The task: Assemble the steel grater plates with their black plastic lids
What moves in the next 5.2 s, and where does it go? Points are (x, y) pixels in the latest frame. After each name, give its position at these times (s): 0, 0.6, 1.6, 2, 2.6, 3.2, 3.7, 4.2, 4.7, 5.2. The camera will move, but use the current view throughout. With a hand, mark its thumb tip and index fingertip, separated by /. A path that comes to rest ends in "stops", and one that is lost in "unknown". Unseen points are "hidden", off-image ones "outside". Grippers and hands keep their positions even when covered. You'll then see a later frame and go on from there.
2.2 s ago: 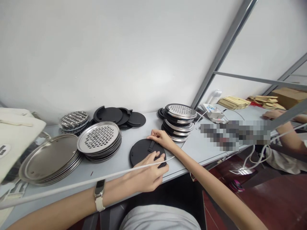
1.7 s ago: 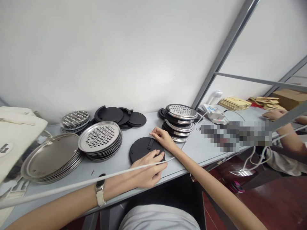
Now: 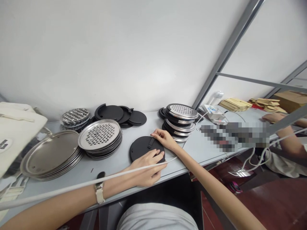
left hand: (161, 170)/(167, 164) (160, 170)/(167, 166) (160, 171)/(163, 167) (160, 172)/(163, 169) (159, 172)/(163, 168) (160, 173)/(163, 168) (160, 176)/(167, 167) (159, 168)/(162, 154) (159, 169)/(160, 150) (158, 168)/(160, 150)
right hand: (152, 135)/(155, 139) (153, 134)/(155, 137) (153, 135)/(158, 140) (152, 135)/(158, 140) (151, 135)/(158, 141) (152, 135)/(158, 142) (154, 138)/(161, 143) (154, 138)/(160, 144) (154, 138)/(159, 144) (155, 136)/(154, 139)

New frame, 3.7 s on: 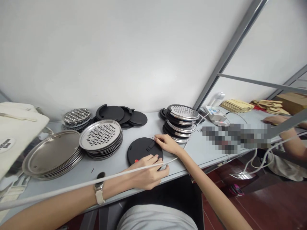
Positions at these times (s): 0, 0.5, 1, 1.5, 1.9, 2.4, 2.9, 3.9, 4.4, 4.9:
left hand: (160, 177)/(167, 168) (160, 169)/(163, 155) (159, 170)/(161, 151) stops
right hand: (154, 139)/(161, 144) (155, 138)/(161, 145) (155, 139)/(160, 145) (156, 137)/(155, 140) (156, 138)/(153, 137) (156, 138)/(158, 137) (155, 139)/(155, 136) (156, 138)/(162, 143) stops

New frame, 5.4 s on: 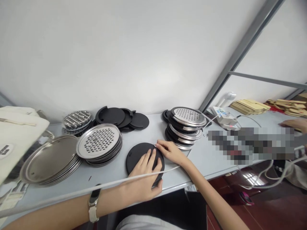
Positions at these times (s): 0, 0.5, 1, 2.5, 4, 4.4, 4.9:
round black plastic lid with red dot: (145, 164) (145, 165) (145, 162) (143, 168) stops
left hand: (161, 181)/(162, 160) (162, 182)/(161, 158) (161, 173)/(159, 158) (148, 140)/(149, 144) (146, 134)/(144, 143) (147, 134)/(142, 144) (144, 137)/(142, 144)

